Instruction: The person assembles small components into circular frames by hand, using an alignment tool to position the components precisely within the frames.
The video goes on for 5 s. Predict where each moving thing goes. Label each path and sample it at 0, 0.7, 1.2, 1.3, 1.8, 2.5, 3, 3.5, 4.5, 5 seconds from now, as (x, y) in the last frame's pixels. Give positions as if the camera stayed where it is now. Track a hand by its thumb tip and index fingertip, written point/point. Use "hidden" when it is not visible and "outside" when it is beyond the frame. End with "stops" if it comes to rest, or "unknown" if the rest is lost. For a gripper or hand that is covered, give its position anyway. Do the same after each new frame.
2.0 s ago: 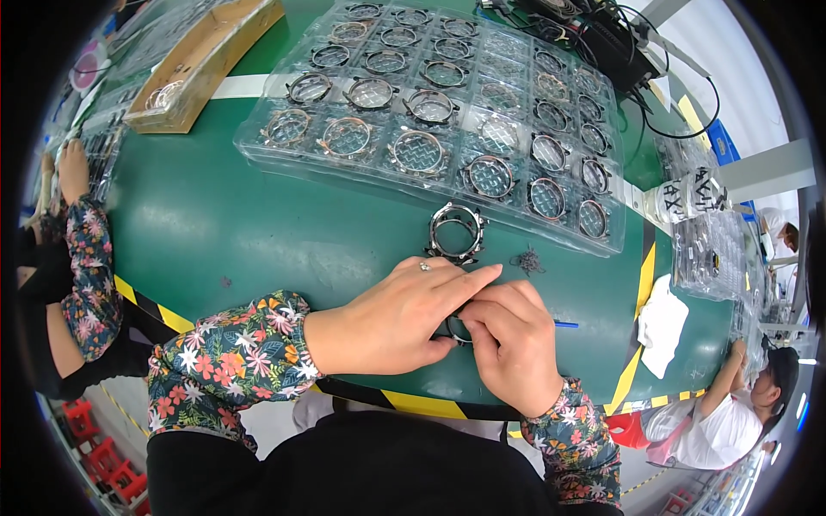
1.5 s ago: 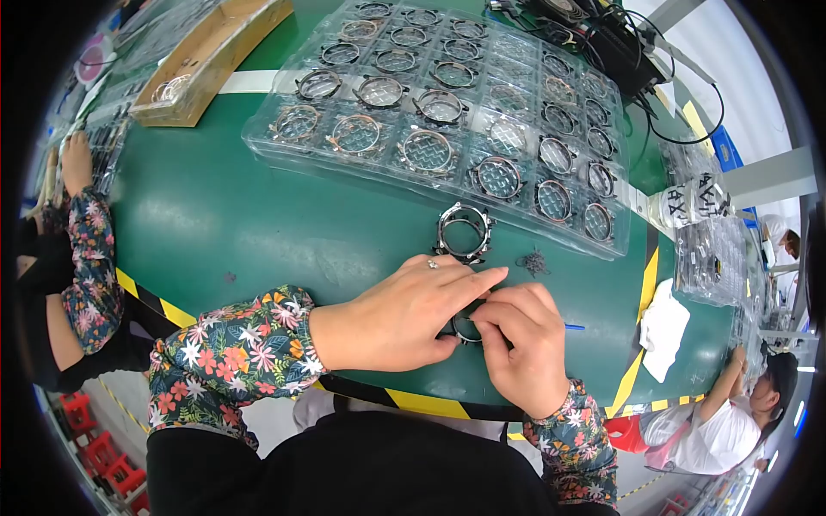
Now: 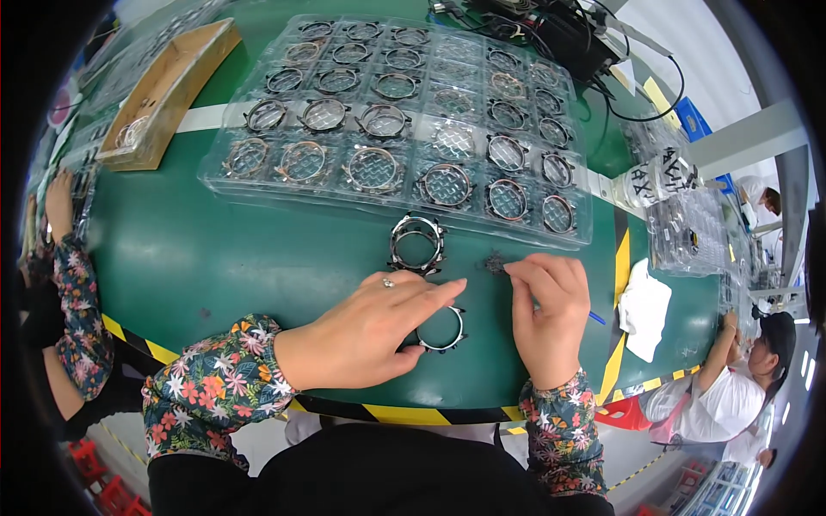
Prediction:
thin blue alignment tool: (596, 317) (596, 317) (596, 317) (596, 317) (596, 317) (596, 317) (596, 317) (596, 317) (596, 317) (545, 317)
left hand: (419, 351)/(470, 282) (430, 357)/(469, 285) (434, 359)/(475, 280) stops
right hand: (526, 280)/(520, 269) (494, 312)/(489, 301) (458, 324)/(450, 315) (456, 325)/(449, 315) (454, 330)/(447, 323) (454, 329)/(446, 321) (453, 334)/(446, 328) (454, 338)/(449, 334) (454, 336)/(448, 331) (458, 341)/(449, 335)

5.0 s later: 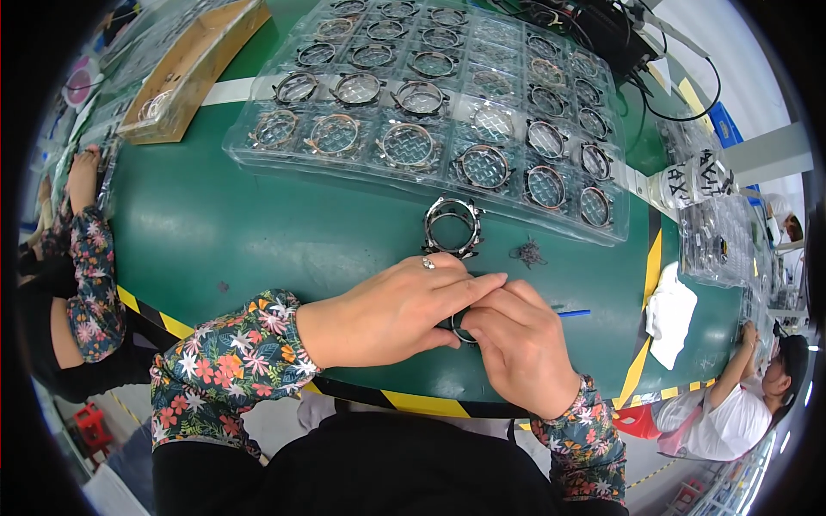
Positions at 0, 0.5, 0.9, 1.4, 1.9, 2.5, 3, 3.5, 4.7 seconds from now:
dark metal watch case ring: (466, 322) (464, 321) (465, 320) (467, 314) (468, 313) (456, 259) (443, 227) (467, 112) (487, 116)
thin blue alignment tool: (574, 312) (610, 329) stops
left hand: (460, 348)/(514, 276) (460, 349)/(510, 271) (459, 346)/(509, 270) (454, 346)/(504, 264) (455, 347)/(505, 270) (432, 226)/(491, 230) (413, 203)/(455, 181) (470, 145)/(490, 90) (447, 255)/(457, 189)
right hand: (484, 330)/(476, 323) (480, 327)/(474, 320) (482, 326)/(479, 321) (537, 291)/(534, 282) (550, 270)/(543, 254) (546, 283)/(538, 256) (540, 283)/(537, 255) (526, 287)/(531, 259) (527, 286)/(526, 281)

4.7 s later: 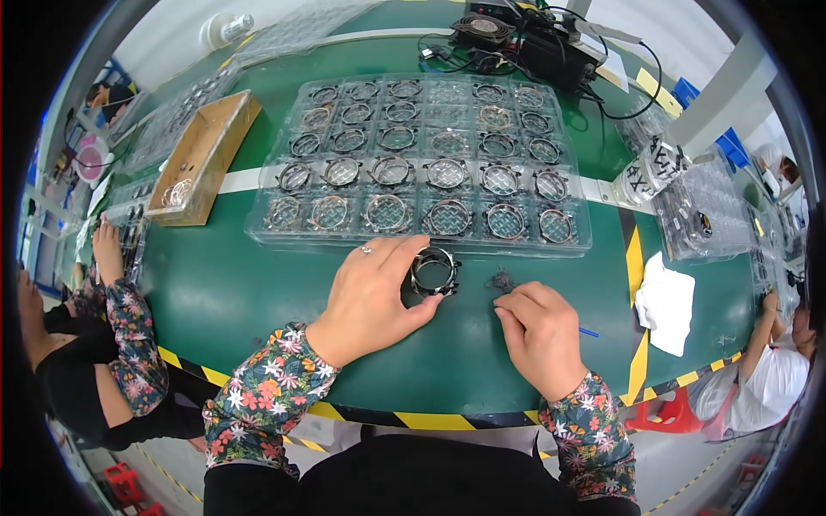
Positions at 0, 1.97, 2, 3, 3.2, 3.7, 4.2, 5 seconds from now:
dark metal watch case ring: (432, 270) (450, 343) (449, 343) (456, 350) stops
left hand: (436, 296)/(431, 241) (421, 310)/(435, 293) (418, 319)/(434, 302) (452, 375)/(480, 302) stops
right hand: (510, 310)/(507, 306) (478, 356)/(467, 347) (484, 349)/(472, 341) (478, 342)/(472, 334) (482, 340)/(476, 332) (473, 345)/(468, 339) stops

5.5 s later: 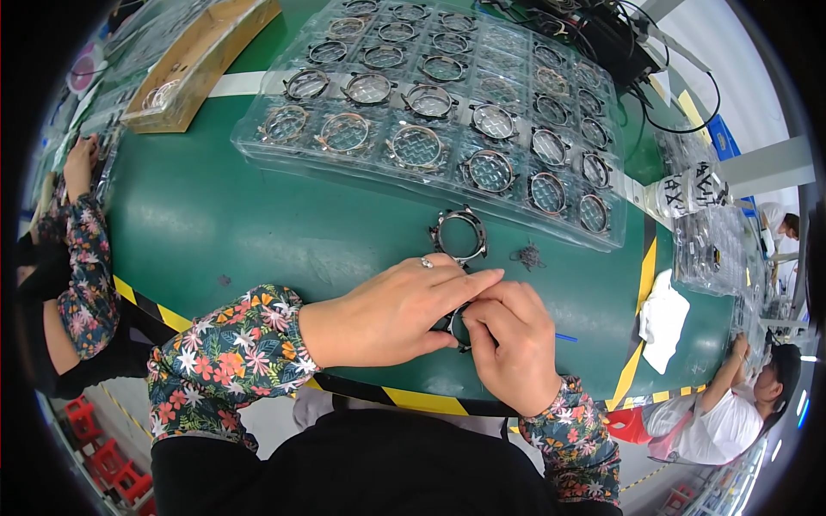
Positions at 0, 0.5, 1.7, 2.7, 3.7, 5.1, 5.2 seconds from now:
left hand: (454, 346)/(507, 272) (454, 344)/(507, 272) (445, 345)/(503, 267) (436, 342)/(497, 280) (449, 351)/(503, 275) (455, 348)/(506, 275) (455, 348)/(506, 274)
right hand: (480, 321)/(478, 314) (477, 323)/(476, 320) (544, 281)/(539, 261) (540, 290)/(537, 259) (478, 321)/(477, 316) stops

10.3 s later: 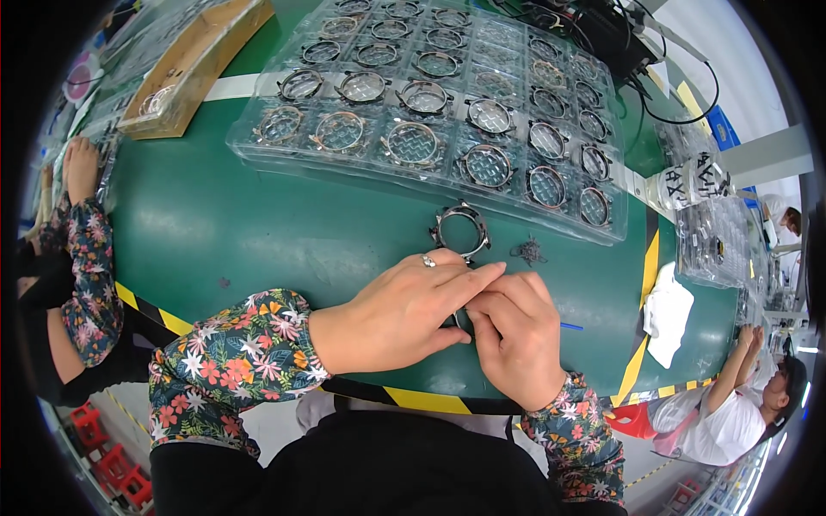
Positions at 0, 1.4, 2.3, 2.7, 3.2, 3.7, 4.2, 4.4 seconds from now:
thin blue alignment tool: (572, 325) (572, 325) (572, 325) (572, 325) (572, 325) (572, 325) (565, 309) (562, 299)

